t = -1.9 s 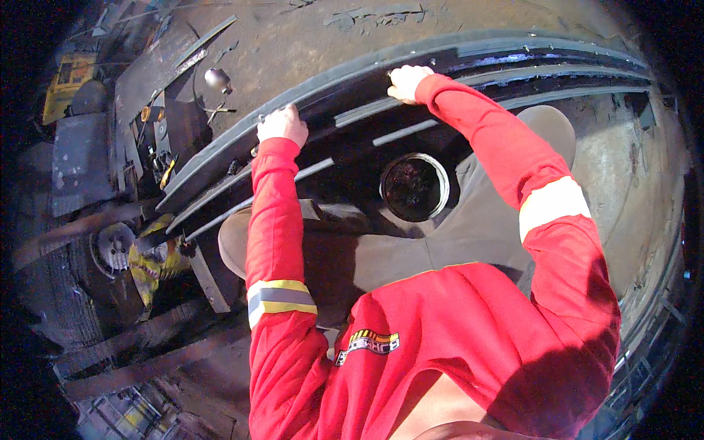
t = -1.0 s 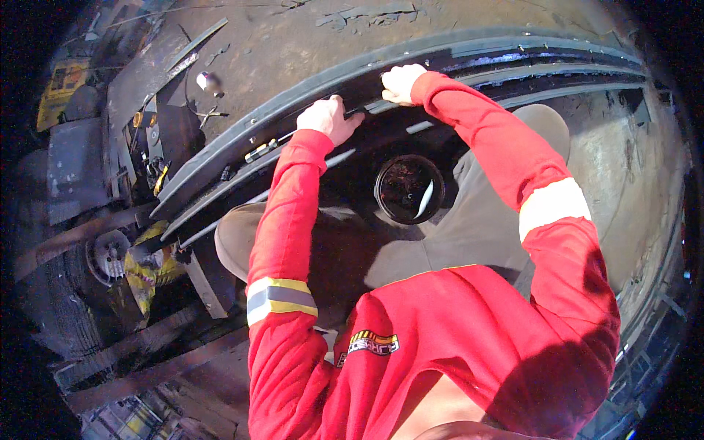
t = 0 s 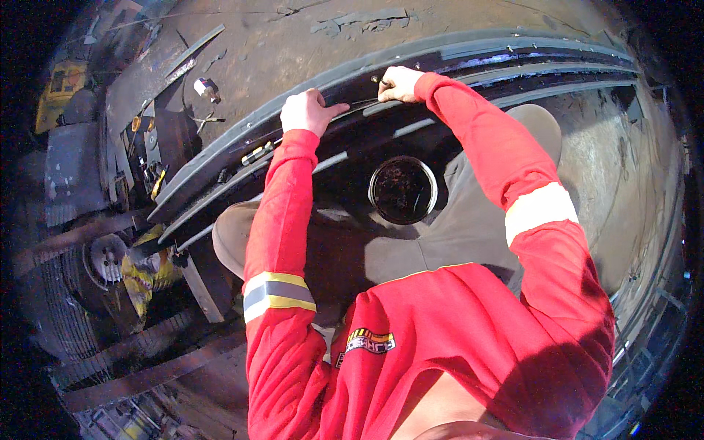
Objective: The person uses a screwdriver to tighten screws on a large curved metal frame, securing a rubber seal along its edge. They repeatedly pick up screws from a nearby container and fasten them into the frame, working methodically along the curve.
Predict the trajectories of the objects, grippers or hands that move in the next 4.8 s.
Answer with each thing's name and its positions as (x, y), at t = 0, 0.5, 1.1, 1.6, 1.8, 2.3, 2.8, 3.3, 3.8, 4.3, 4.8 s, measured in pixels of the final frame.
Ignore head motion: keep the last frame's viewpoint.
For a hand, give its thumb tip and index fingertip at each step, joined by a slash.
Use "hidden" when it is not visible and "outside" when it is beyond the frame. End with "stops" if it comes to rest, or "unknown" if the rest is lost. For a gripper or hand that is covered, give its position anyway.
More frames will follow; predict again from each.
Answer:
yellow and black screwdriver: (260, 153) (260, 153) (260, 153) (260, 153) (260, 153) (260, 153) (260, 153) (260, 153) (260, 153) (270, 145) (281, 137)
flat metal strip: (361, 106) (359, 107) (347, 119) (338, 119) (340, 120) (333, 121) (332, 119) (329, 123) (333, 121) (321, 125) (317, 131)
left hand: (348, 107)/(320, 109) (343, 99)/(327, 103) (304, 141)/(299, 136) (300, 142)/(296, 135) (299, 141)/(295, 134) (305, 138)/(295, 136) (310, 132)/(296, 131) (305, 135)/(292, 135) (314, 135)/(304, 133) (272, 139)/(260, 142) (275, 144)/(261, 143)
right hand: (382, 100)/(382, 97) (379, 97)/(387, 93) (370, 104)/(380, 98) (370, 103)/(376, 99) (370, 101)/(377, 97) (374, 100)/(382, 92) (377, 96)/(387, 90) (378, 98)/(388, 91) (385, 93)/(395, 87) (381, 94)/(393, 87) (351, 112)/(360, 107)

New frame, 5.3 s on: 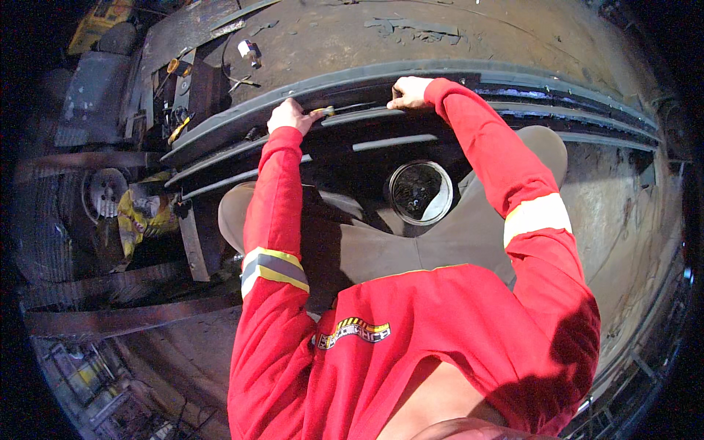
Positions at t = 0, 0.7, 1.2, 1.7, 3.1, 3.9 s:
yellow and black screwdriver: (323, 112) (241, 118) (403, 88) (445, 109) (433, 129) (332, 109)
flat metal strip: (361, 113) (261, 71) hidden hidden (349, 119) (368, 103)
left hand: (319, 116)/(295, 113) (234, 123)/(240, 115) (385, 93)/(380, 87) (417, 117)/(410, 105) (423, 138)/(417, 114) (323, 118)/(333, 100)
right hand: (387, 108)/(398, 103) (381, 105)/(381, 98) (347, 118)/(346, 113) (356, 138)/(350, 119) (364, 146)/(361, 133) (349, 129)/(344, 123)

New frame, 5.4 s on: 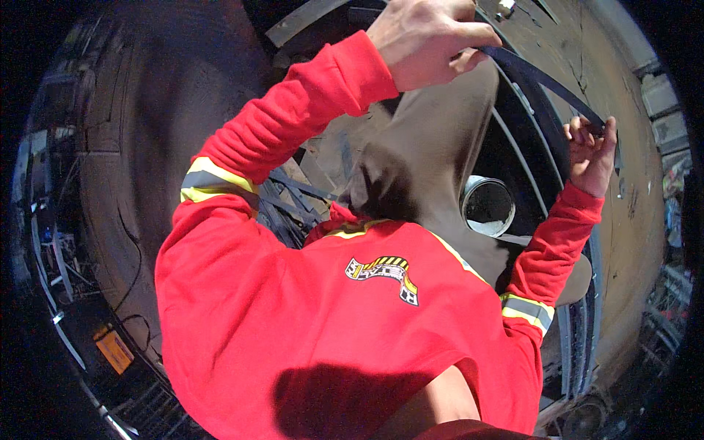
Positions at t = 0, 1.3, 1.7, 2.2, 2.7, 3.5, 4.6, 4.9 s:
flat metal strip: (541, 77) (373, 119) (382, 150) (382, 150) (382, 150) (382, 150) hidden hidden
flat metal strip: hidden hidden hidden (344, 137) (373, 152) (373, 152) hidden hidden
flat metal strip: hidden hidden hidden hidden hidden (343, 145) (496, 16) (551, 126)
left hand: (474, 47)/(490, 37) (375, 140)/(363, 142) (340, 154)/(331, 157) (347, 152)/(344, 155) (345, 137)/(338, 135) (348, 155)/(344, 157) (456, 27)/(459, 16) (528, 91)/(538, 93)
right hand: (610, 122)/(585, 123) (585, 138)/(569, 129) (591, 185)/(590, 183) (592, 205)/(591, 205) (590, 209)/(588, 203) (594, 212)/(588, 208) (605, 209)/(604, 205) (600, 190)/(598, 189)

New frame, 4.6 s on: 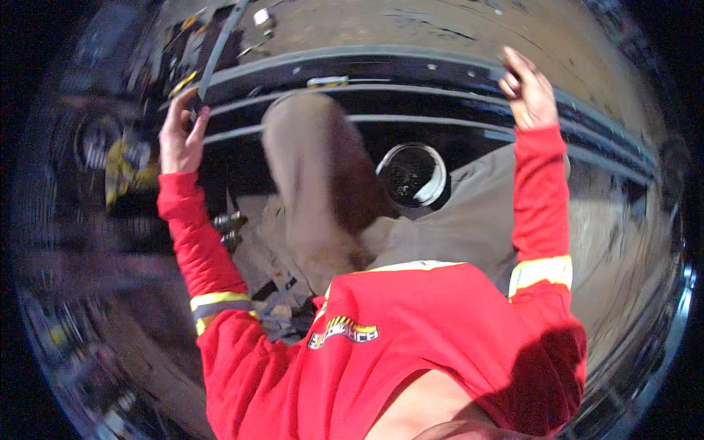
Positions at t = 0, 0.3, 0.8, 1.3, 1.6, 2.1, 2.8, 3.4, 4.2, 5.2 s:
flat metal strip: (217, 53) (366, 61) (402, 93) (410, 87) (412, 88) (417, 85) (411, 86) (406, 89) stops
small silver bolt: hidden (482, 49) (454, 75) (460, 81) (460, 85) (463, 85) (463, 87) (455, 87) (452, 82) (449, 85)
left hand: (206, 109)/(200, 95) (313, 65)/(324, 52) (359, 81)/(369, 74) (372, 76)/(383, 72) (378, 78)/(388, 75) (381, 83)/(392, 77) (390, 89)/(387, 82) (378, 89)/(383, 78) (366, 93)/(380, 77) (365, 92)/(382, 76)
right hand: (511, 55)/(505, 51) (486, 44)/(485, 43) (454, 69)/(456, 70) (459, 73)/(460, 73) (461, 77)/(461, 77) (463, 77)/(465, 77) (463, 79)/(463, 79) (454, 78)/(454, 78) (457, 97)/(452, 78) (466, 98)/(452, 84)

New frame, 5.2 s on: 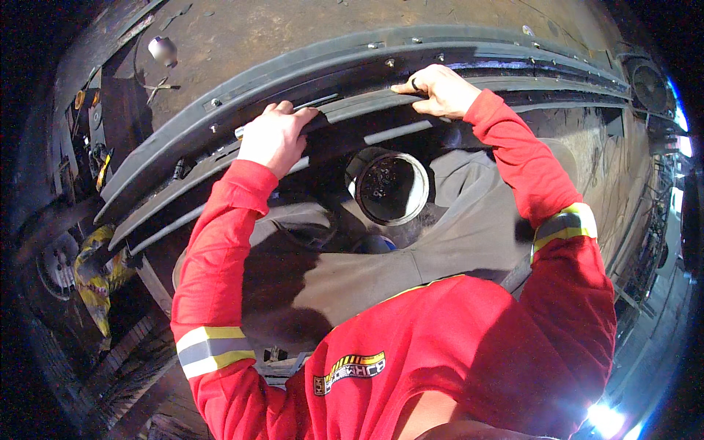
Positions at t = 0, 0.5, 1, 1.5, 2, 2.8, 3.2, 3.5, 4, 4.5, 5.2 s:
flat metal strip: (341, 106) (336, 108) (248, 147) (238, 159) (235, 165) (235, 166) (229, 162) (231, 154) stops
small silver bolt: hidden hidden hidden (226, 134) (217, 147) (225, 155) (226, 154) (227, 151) (230, 149) hidden hidden
left hand: (299, 137)/(312, 109) (302, 141)/(298, 111) (286, 147)/(273, 122) (287, 166)/(276, 143) (294, 176)/(284, 144) (295, 180)/(285, 148) (292, 183)/(283, 151) (260, 197)/(248, 173) (224, 183)/(212, 158) (229, 158)/(221, 138) (228, 152)/(218, 132)
right hand: (417, 105)/(398, 89) (401, 86)/(394, 82) (261, 114)/(257, 103) (227, 132)/(223, 131) (224, 142)/(218, 141) (234, 148)/(227, 145) (233, 153)/(229, 146) (238, 163)/(233, 143) (244, 161)/(230, 142) (249, 147)/(229, 135) (248, 146)/(226, 134)

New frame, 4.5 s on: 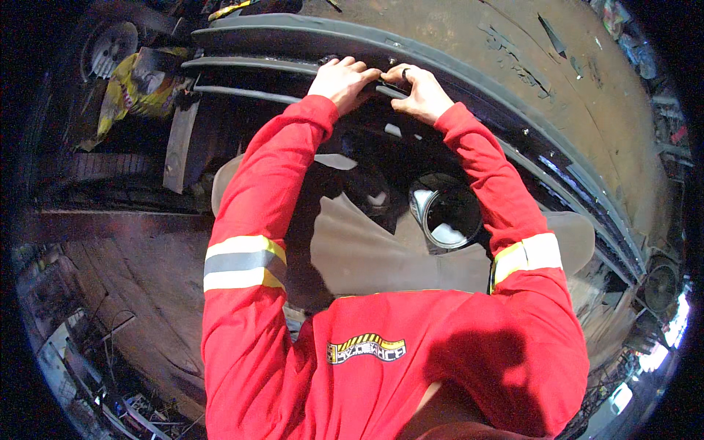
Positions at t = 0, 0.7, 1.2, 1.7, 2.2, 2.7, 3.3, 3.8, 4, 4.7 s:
left hand: (367, 92)/(377, 73) (372, 87)/(380, 68) (367, 86)/(376, 71) (330, 75)/(367, 32) (340, 82)/(370, 36) (330, 64)/(374, 25) (366, 38)/(382, 9) (459, 119)/(469, 103) (475, 134)/(486, 118) (480, 143)/(493, 124)
right hand: (393, 99)/(385, 77) (393, 97)/(387, 74) (389, 99)/(381, 81) (456, 129)/(482, 84) (451, 126)/(472, 82) (458, 117)/(470, 88) (452, 240)/(457, 234) (428, 220)/(429, 215) (432, 226)/(433, 222) (440, 224)/(441, 221)

